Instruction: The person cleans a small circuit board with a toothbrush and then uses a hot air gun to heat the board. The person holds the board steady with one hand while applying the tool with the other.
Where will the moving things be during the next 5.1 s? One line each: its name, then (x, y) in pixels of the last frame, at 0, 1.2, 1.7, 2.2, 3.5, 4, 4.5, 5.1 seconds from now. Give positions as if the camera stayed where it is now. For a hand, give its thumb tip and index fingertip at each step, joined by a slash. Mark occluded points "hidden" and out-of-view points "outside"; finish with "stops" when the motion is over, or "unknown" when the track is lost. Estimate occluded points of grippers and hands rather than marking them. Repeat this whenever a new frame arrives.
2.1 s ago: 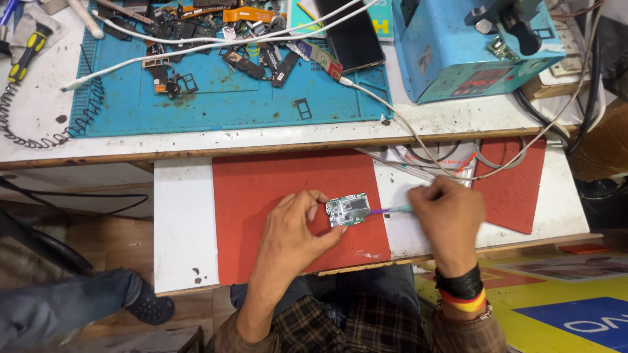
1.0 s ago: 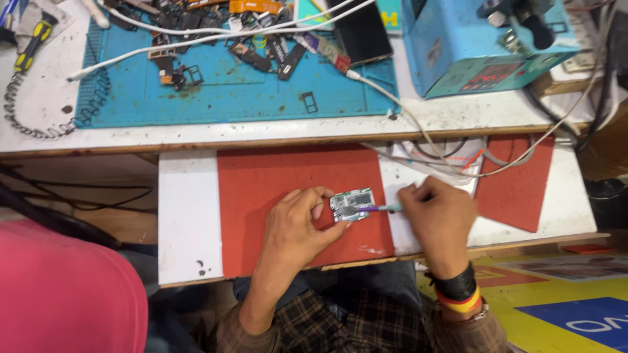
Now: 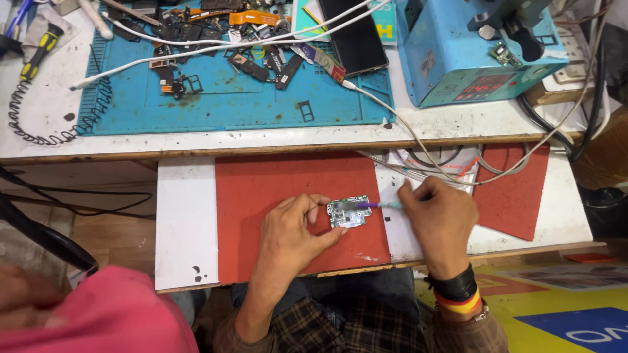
purple and teal toothbrush: (382, 205) (373, 212) (369, 214) (373, 213) (391, 205) (396, 198) (400, 198) (388, 208)
left hand: (338, 230)/(320, 211) (338, 225)/(315, 206) (338, 223)/(322, 203) (340, 222)/(318, 201) (341, 227)/(326, 200) (340, 224)/(324, 206) (342, 224)/(326, 201) (342, 224)/(327, 200)
right hand: (404, 183)/(417, 200) (404, 189)/(413, 202) (397, 191)/(406, 202) (404, 190)/(414, 201) (420, 188)/(430, 197) (429, 182)/(436, 193) (434, 183)/(441, 191) (417, 188)/(427, 195)

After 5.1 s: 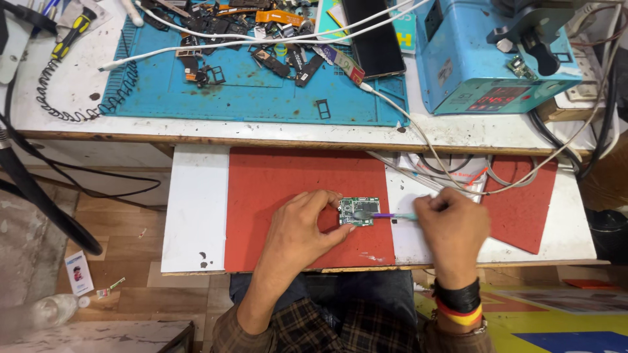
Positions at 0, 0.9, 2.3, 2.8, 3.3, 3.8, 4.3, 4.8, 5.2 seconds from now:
purple and teal toothbrush: (394, 216) (391, 214) (394, 210) (393, 211) (392, 207) (392, 206) (393, 205) (392, 206) (384, 205)
left hand: (350, 226)/(336, 202) (351, 227)/(338, 202) (350, 225)/(336, 204) (350, 223)/(334, 198) (349, 225)/(329, 209) (349, 227)/(334, 208) (349, 226)/(332, 212) (351, 226)/(316, 223) (349, 227)/(315, 223)
right hand: (425, 197)/(434, 206) (421, 196)/(428, 203) (421, 193)/(430, 201) (421, 194)/(433, 201) (423, 190)/(432, 202) (423, 188)/(430, 200) (424, 186)/(431, 197) (419, 189)/(428, 199) (415, 188)/(425, 199)

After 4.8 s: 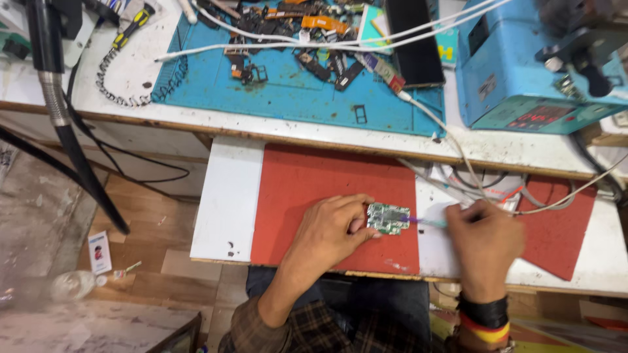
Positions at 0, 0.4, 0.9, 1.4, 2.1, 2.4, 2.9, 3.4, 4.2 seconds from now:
purple and teal toothbrush: (421, 221) (412, 219) (416, 223) (416, 219) (425, 218) (425, 217) (427, 214) (425, 218) (407, 226)
right hand: (451, 206)/(460, 217) (447, 205)/(456, 217) (450, 207)/(459, 222) (448, 203)/(459, 224) (452, 201)/(467, 219) (461, 202)/(468, 215) (464, 205)/(472, 215) (459, 207)/(467, 220) (442, 211)/(451, 222)

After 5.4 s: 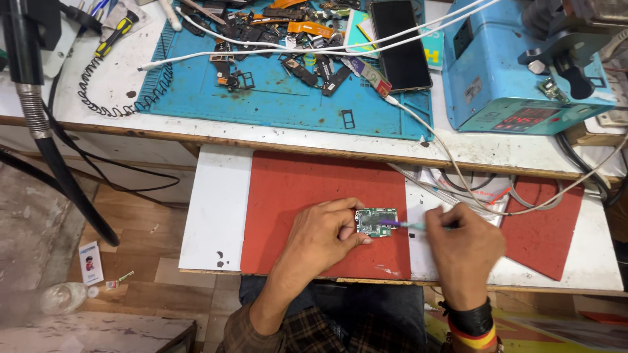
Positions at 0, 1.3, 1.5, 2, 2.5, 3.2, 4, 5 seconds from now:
left hand: (368, 239)/(335, 237) (368, 239)/(333, 234) (366, 239)/(333, 233) (369, 240)/(336, 236) (369, 241)/(349, 229) (370, 238)/(339, 233) (366, 237)/(331, 237) (367, 236)/(332, 237)
right hand: (436, 206)/(443, 223) (435, 205)/(446, 221) (425, 209)/(436, 225) (425, 209)/(438, 227) (421, 206)/(435, 224) (428, 207)/(439, 222) (429, 206)/(443, 225) (436, 204)/(448, 221)

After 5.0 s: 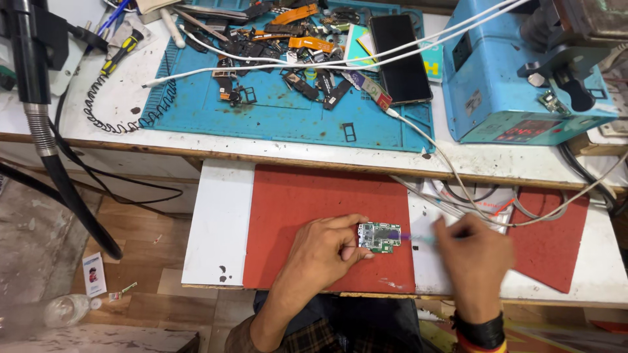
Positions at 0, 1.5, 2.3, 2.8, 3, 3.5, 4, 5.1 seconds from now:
purple and teal toothbrush: (412, 237) (416, 237) (410, 235) (410, 235) (411, 233) (417, 226) (409, 232) (398, 240)
left hand: (370, 252)/(335, 254) (372, 257)/(335, 255) (370, 256)/(342, 251) (372, 255)/(335, 254) (370, 256)/(336, 252) (370, 253)/(340, 249) (371, 255)/(357, 242) (370, 256)/(347, 248)
right hand: (439, 217)/(451, 234) (450, 217)/(460, 239) (443, 216)/(455, 238) (439, 215)/(451, 237) (442, 213)/(455, 234) (448, 206)/(460, 227) (441, 211)/(451, 231) (424, 222)/(439, 239)

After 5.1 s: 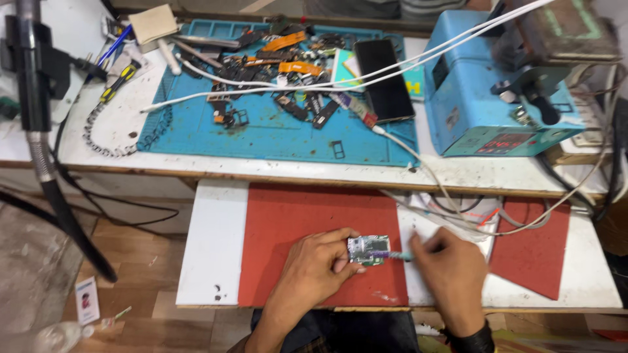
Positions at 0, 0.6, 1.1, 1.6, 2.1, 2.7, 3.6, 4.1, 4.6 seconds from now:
purple and teal toothbrush: (391, 255) (402, 253) (405, 254) (405, 257) (404, 260) (409, 247) (402, 253) (399, 249) (412, 258)
left hand: (364, 271)/(341, 264) (366, 271)/(331, 268) (363, 270)/(343, 266) (364, 273)/(329, 271) (361, 274)/(328, 275) (365, 271)/(331, 269) stops
right hand: (415, 236)/(430, 253) (431, 231)/(442, 252) (436, 236)/(447, 250) (437, 240)/(444, 249) (436, 242)/(444, 254) (434, 227)/(452, 252) (427, 232)/(443, 254) (425, 230)/(441, 253) (441, 240)/(449, 255)

